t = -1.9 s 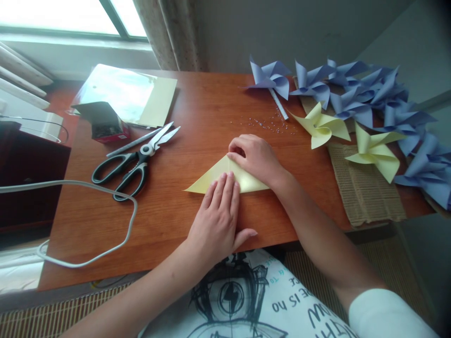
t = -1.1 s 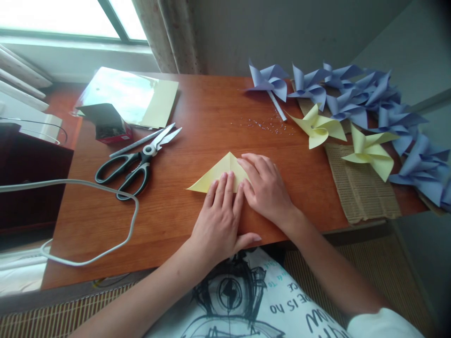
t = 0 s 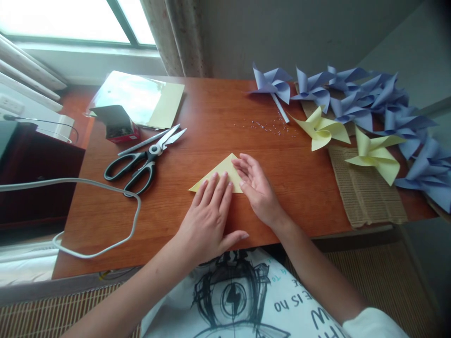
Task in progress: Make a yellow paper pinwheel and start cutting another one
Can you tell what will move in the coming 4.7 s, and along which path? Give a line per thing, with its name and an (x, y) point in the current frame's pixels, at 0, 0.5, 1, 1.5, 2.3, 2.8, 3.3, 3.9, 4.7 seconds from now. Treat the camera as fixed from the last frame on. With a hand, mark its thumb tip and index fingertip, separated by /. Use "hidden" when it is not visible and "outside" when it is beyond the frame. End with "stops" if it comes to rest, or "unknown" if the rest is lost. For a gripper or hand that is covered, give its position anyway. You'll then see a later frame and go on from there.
yellow square sheet of paper: (230, 173) (229, 173) (230, 177) (233, 177) (232, 177) (233, 197) (234, 196) (246, 170) (228, 184)
left hand: (249, 235)/(233, 184) (251, 231)/(240, 187) (225, 228)/(212, 189) (226, 231)/(217, 192) (235, 233)/(226, 194) (230, 215)/(231, 186) (233, 212)/(229, 181) (205, 196)/(210, 168) (217, 203)/(224, 185)
right hand: (239, 182)/(240, 156) (243, 178)/(241, 156) (244, 175)/(242, 154) (263, 168)/(260, 157) (250, 177)/(248, 159) (247, 181)/(245, 169) (243, 184)/(241, 168) (241, 192)/(228, 187) (234, 196)/(229, 177)

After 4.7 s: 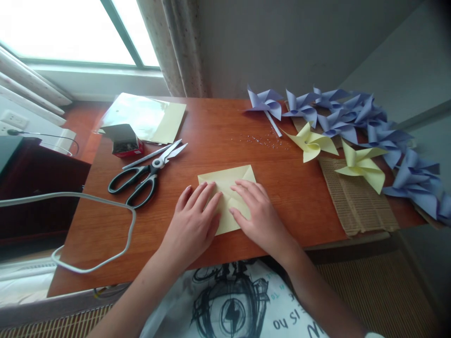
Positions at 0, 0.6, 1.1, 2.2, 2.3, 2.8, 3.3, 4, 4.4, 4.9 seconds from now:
yellow square sheet of paper: (227, 195) (231, 198) (237, 183) (237, 185) (234, 184) (236, 180) (238, 177) (234, 187) (234, 196) (236, 199)
left hand: (217, 214)/(223, 196) (212, 206)/(212, 181) (222, 192)/(225, 178) (230, 181)/(225, 164) (229, 177)/(223, 163) (231, 184)/(227, 173) (230, 184)/(225, 172) (241, 199)/(245, 176) (238, 199)/(243, 185) (240, 199)/(242, 195)
right hand: (233, 206)/(228, 188) (254, 192)/(257, 170) (263, 191)/(259, 182) (248, 187)/(246, 179) (247, 188)/(246, 176) (250, 187)/(246, 175) (255, 184)/(252, 172) (245, 190)/(238, 181) (242, 190)/(234, 182) (242, 190)/(238, 191)

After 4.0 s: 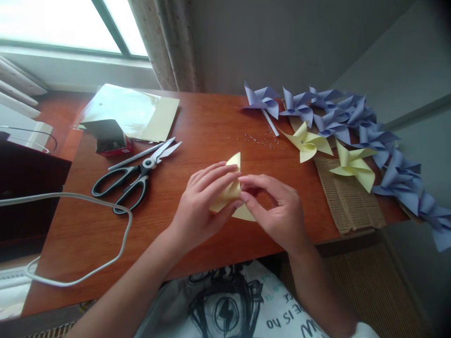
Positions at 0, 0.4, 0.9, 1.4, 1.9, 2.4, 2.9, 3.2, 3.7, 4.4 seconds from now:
yellow square sheet of paper: (233, 191) (232, 200) (234, 203) (230, 195) (228, 194) (229, 195) (238, 205) (250, 197) (245, 203) (234, 192)
left hand: (240, 203)/(244, 179) (236, 202)/(242, 188) (239, 203)/(241, 198) (226, 183)/(227, 186) (230, 189)/(230, 184) (229, 187)/(229, 187) (238, 198)/(236, 199) (236, 195)/(234, 192) (237, 196)/(233, 202) (224, 179)/(225, 181)
right hand: (245, 193)/(237, 185) (242, 194)/(233, 186) (241, 194)/(238, 195) (258, 178)/(242, 189) (243, 197)/(241, 196) (248, 197)/(247, 200) (237, 185)/(236, 191) (259, 176)/(258, 183) (248, 186)/(248, 194) (251, 178)/(253, 179)

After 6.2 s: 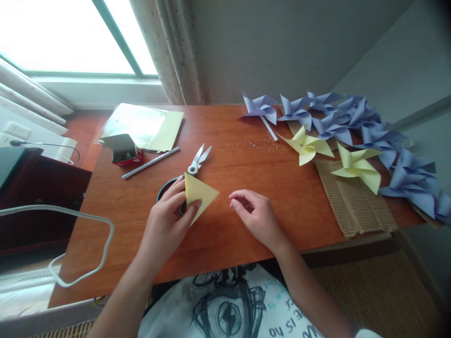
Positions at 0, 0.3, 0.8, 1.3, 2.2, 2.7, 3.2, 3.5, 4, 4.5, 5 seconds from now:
yellow square sheet of paper: (199, 194) (223, 199) (198, 169) (210, 149) (227, 148) (227, 149) (227, 147) stops
black-and-white handled scissors: (189, 176) (215, 176) (213, 193) (254, 175) (259, 165) (255, 166) stops
left hand: (200, 201)/(201, 204) (227, 210)/(230, 197) (204, 180)/(204, 171) (217, 158)/(217, 151) (232, 151)/(234, 153) stops
right hand: (234, 202)/(229, 201) (241, 201)/(235, 195) (211, 199)/(218, 178) (269, 194)/(246, 183) (255, 178)/(255, 169) (253, 179)/(252, 171) (249, 184)/(253, 170) (248, 186)/(254, 167) stops

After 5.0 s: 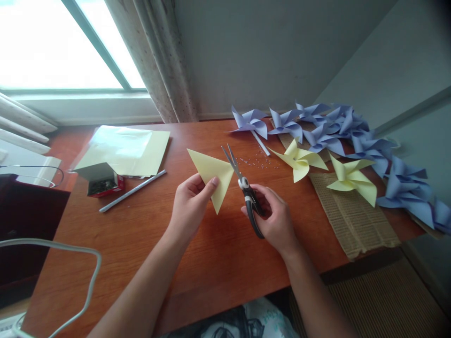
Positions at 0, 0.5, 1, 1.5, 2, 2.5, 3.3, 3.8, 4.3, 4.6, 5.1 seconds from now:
yellow square sheet of paper: (214, 173) (215, 174) (216, 174) (215, 173) (215, 173) (213, 172) (181, 185) (188, 189) (201, 189) (204, 193) (201, 195)
black-and-white handled scissors: (247, 191) (247, 191) (246, 190) (246, 190) (258, 184) (264, 183) (229, 183) (226, 183) (232, 216) stops
left hand: (223, 180)/(223, 175) (224, 181)/(223, 177) (225, 180)/(224, 176) (224, 180)/(223, 176) (222, 179)/(223, 176) (218, 176)/(219, 174) (187, 190)/(189, 182) (195, 195)/(197, 187) (187, 193)/(201, 196) (196, 196)/(199, 193) (197, 197)/(197, 201)
right hand: (242, 208)/(247, 189) (241, 209)/(247, 190) (240, 209)/(246, 189) (240, 209)/(246, 190) (258, 197)/(254, 191) (264, 192)/(257, 189) (245, 194)/(237, 185) (233, 192)/(230, 184) (217, 187)/(216, 180) (219, 190)/(217, 183) (205, 211)/(209, 175)

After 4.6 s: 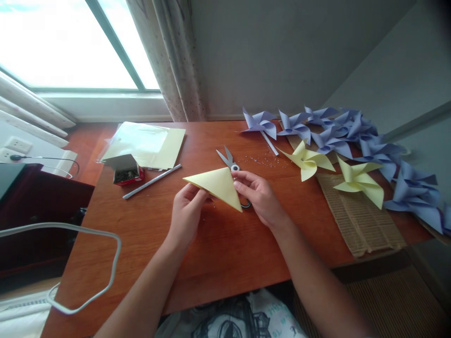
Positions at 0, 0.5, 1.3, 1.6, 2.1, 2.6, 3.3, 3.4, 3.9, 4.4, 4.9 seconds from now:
yellow square sheet of paper: (218, 184) (216, 186) (241, 199) (238, 195) (216, 181) (229, 190) (223, 176) (222, 178) (217, 179) (217, 185) (213, 182)
left hand: (212, 186)/(214, 184) (211, 188)/(211, 192) (238, 209)/(243, 205) (227, 195)/(227, 199) (213, 190)/(206, 203) (227, 201)/(222, 208) (196, 178)/(198, 177) (195, 177)/(197, 178) (187, 175)/(195, 172) (203, 182)/(208, 176) (194, 179)/(201, 177)
right hand: (232, 182)/(229, 177) (219, 200)/(224, 168) (253, 171)/(268, 152) (255, 170)/(268, 153) (248, 175)/(257, 154) (236, 183)/(236, 166) (251, 172)/(253, 168) (251, 172)/(251, 170) (247, 174)/(246, 176) (246, 177)/(244, 179) (242, 179)/(241, 182)

